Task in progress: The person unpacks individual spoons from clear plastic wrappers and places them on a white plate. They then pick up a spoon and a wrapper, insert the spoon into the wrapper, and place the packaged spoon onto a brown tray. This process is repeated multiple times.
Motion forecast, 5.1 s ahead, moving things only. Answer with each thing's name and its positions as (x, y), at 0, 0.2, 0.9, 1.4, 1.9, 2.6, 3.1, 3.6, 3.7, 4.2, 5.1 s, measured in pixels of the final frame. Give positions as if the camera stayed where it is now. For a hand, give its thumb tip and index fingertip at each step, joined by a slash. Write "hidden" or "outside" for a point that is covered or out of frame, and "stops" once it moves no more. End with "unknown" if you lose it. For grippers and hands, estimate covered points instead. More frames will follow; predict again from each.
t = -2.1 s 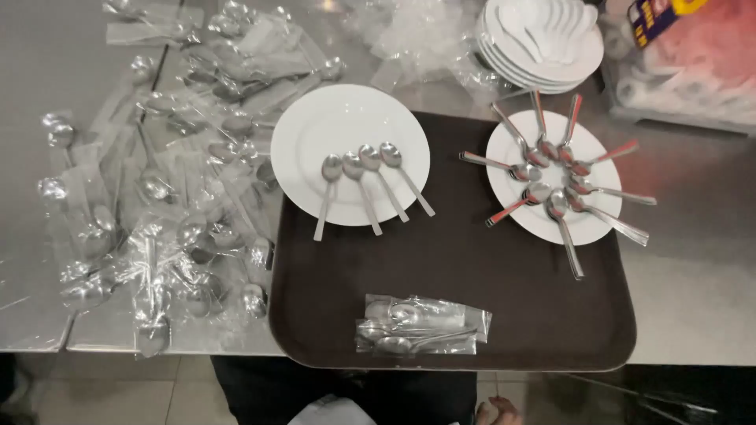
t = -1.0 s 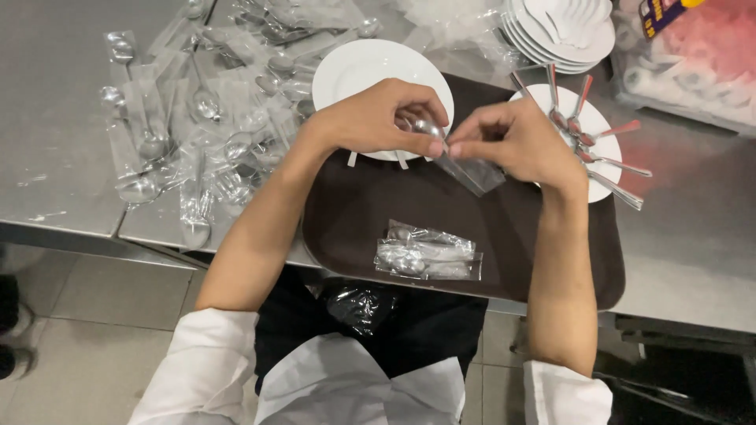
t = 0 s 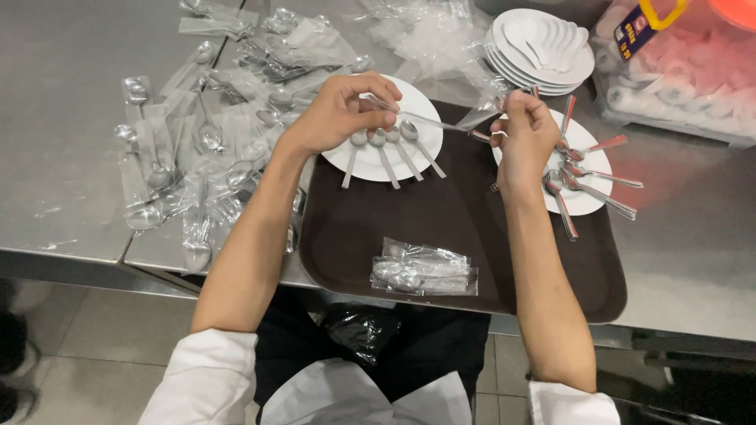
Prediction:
small metal spoon: (413, 116) (411, 99) (364, 83) (393, 106) (374, 110) (364, 136) (367, 163) (381, 180) (395, 162) (426, 143) (338, 113)
clear plastic wrapper: (446, 122) (449, 103) (375, 122) (397, 149) (380, 139) (368, 153) (369, 175) (382, 187) (395, 169) (449, 123) (442, 65)
left hand: (397, 119)/(396, 111) (392, 113)/(387, 104) (360, 57)/(355, 59) (402, 91)/(407, 73) (332, 48)/(390, 48) (341, 47)/(346, 67) (352, 56)/(352, 81) (335, 55)/(388, 61) (364, 71)/(402, 63) (399, 185)/(404, 160) (335, 143)/(334, 127)
right hand: (514, 96)/(510, 100) (517, 102)/(522, 101) (444, 131)/(436, 114) (402, 155)/(405, 138) (382, 176)/(397, 141) (379, 185)/(382, 160) (374, 183)/(371, 173) (387, 160)/(389, 162) (404, 144)/(406, 150) (474, 108)/(469, 115) (459, 44)/(470, 45)

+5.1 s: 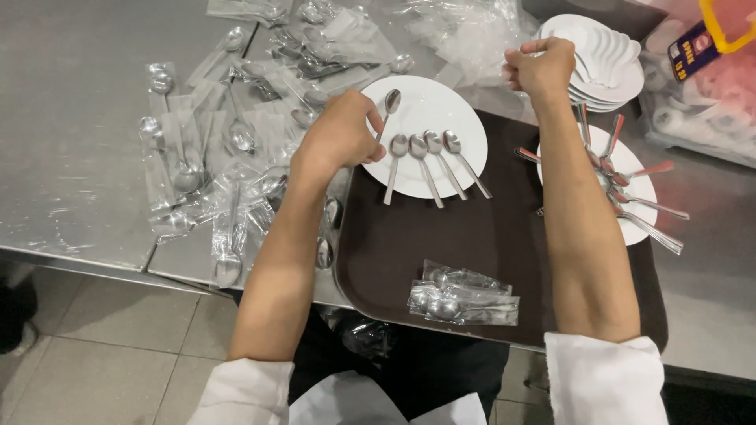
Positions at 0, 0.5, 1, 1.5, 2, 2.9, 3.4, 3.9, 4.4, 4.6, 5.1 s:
small metal spoon: (384, 122) (370, 135) (370, 141) (370, 141) (372, 147) (373, 150) (366, 133) (366, 133) (367, 133) (361, 128) (368, 140)
clear plastic wrapper: (487, 71) (468, 70) (455, 73) (458, 65) (466, 52) hidden hidden hidden hidden hidden hidden
left hand: (377, 154)/(377, 135) (362, 164)/(361, 163) (359, 166)/(362, 150) (358, 169)/(358, 149) (355, 167)/(359, 153) (400, 161)/(397, 156) (359, 138)/(368, 132) (395, 165)/(395, 156) (383, 145)/(388, 137) (350, 128)/(362, 130) (359, 139)/(363, 144)
right hand: (510, 51)/(522, 53) (503, 56)/(501, 56) (481, 71)/(485, 64) (481, 67)/(472, 55) (507, 65)/(484, 42) (423, 193)/(419, 169) (434, 189)/(435, 177) (452, 180)/(447, 174) (468, 175)/(464, 170) (478, 168)/(468, 163) (488, 171)/(480, 165)

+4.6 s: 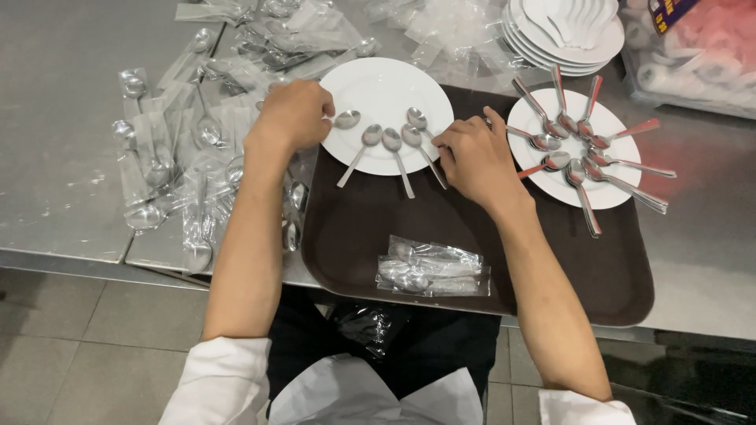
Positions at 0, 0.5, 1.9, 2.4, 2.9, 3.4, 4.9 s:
left hand: (316, 121)/(329, 122) (324, 131)/(331, 135) (332, 141)/(343, 139) (353, 147)/(358, 142) (336, 135)/(346, 129) (325, 127)/(336, 125) (305, 116)/(329, 126)
right hand: (446, 150)/(437, 146) (457, 152)/(450, 147) (389, 178)/(385, 171) (426, 161)/(421, 152) (408, 173)/(406, 159) (415, 167)/(413, 155) (469, 141)/(447, 138)

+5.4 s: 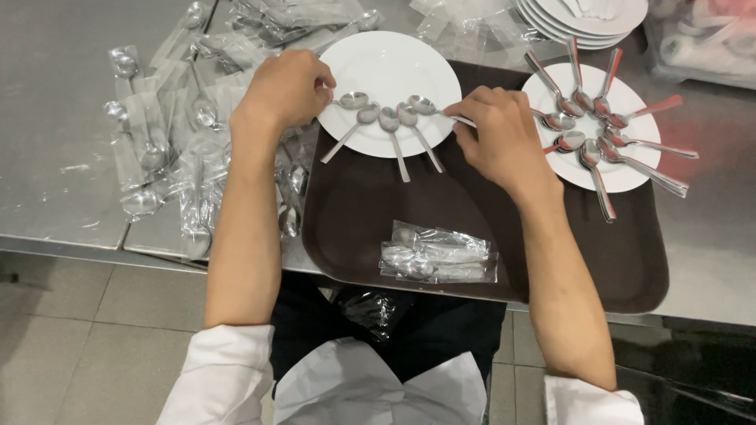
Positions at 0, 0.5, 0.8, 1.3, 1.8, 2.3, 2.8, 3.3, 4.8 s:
small metal spoon: hidden (434, 247) (435, 250) (431, 161) (431, 122) (410, 54) (421, 114) (423, 133) (368, 102)
clear plastic wrapper: hidden (436, 242) (442, 245) (448, 174) (452, 130) (454, 56) (454, 142) (435, 164) (381, 133)
left hand: (319, 90)/(330, 90) (380, 106)/(383, 107) (414, 141)/(407, 140) (431, 151)/(431, 141) (426, 121)/(422, 112) (400, 54)/(395, 54) (378, 106)/(387, 105) (402, 134)/(405, 140) (299, 31)/(362, 53)
right hand: (460, 127)/(446, 119) (447, 271)/(441, 254) (441, 242)/(443, 253) (440, 170)/(432, 161) (464, 115)/(473, 123) (566, 56)/(582, 52) (567, 50)/(464, 108) (435, 159)/(439, 162) (402, 181)/(412, 168)

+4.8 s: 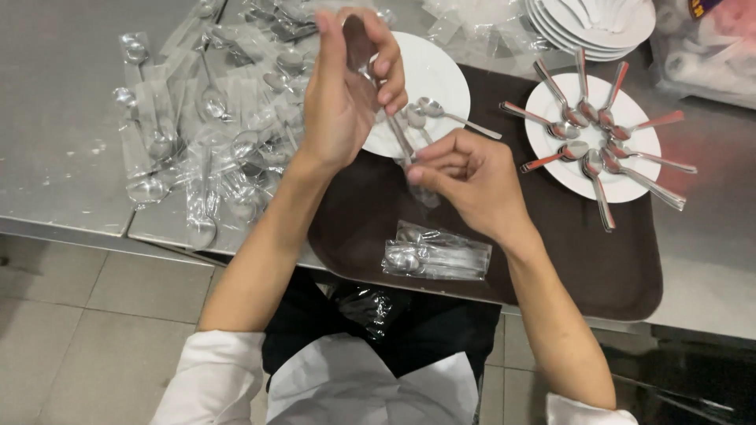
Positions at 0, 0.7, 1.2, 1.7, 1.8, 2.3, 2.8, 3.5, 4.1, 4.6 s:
small metal spoon: (380, 94) (442, 234) (458, 236) (463, 237) (463, 237) (463, 237) (463, 237) (480, 190) (458, 66) (451, 73)
clear plastic wrapper: (395, 124) (479, 199) (455, 121) (437, 62) (450, 54) outside hidden hidden hidden hidden
left hand: (322, 18)/(381, 44) (460, 95)/(515, 73) unknown
right hand: (409, 174)/(419, 161) (431, 249)/(436, 221) (445, 226)/(465, 165) (466, 69)/(468, 67) (481, 40)/(484, 39) outside (473, 196)/(477, 184) (502, 192)/(500, 194) (471, 68)/(468, 63) (465, 77)/(461, 75)

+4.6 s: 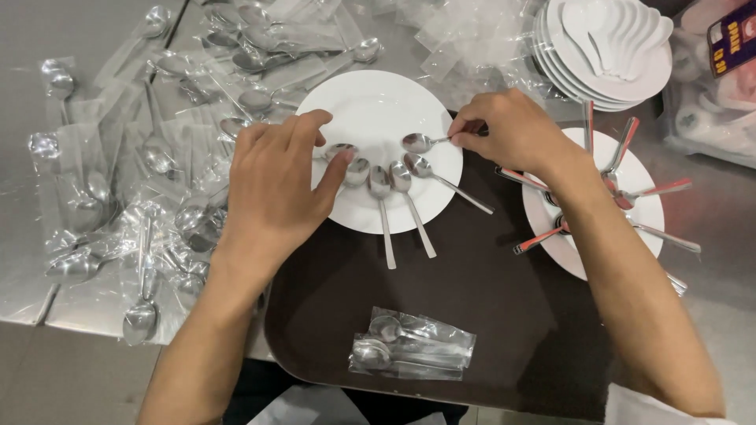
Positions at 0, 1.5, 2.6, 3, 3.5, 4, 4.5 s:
small metal spoon: (443, 139) (444, 195) stops
spoon in clear wrapper: (422, 333) (422, 304) (411, 225) (353, 177) (355, 177) (387, 253) (386, 228)
left hand: (343, 153)/(326, 121) (404, 280)/(417, 257) (402, 200)/(404, 191) (315, 109)/(325, 112) (314, 111)/(324, 105) (389, 206)/(362, 219) (371, 222)/(422, 160)
right hand: (458, 140)/(455, 137) (437, 307)/(441, 308) (424, 228)/(431, 220) (440, 289)/(438, 286) (505, 265)/(484, 297) (386, 288)/(420, 244) (392, 256)/(429, 249)

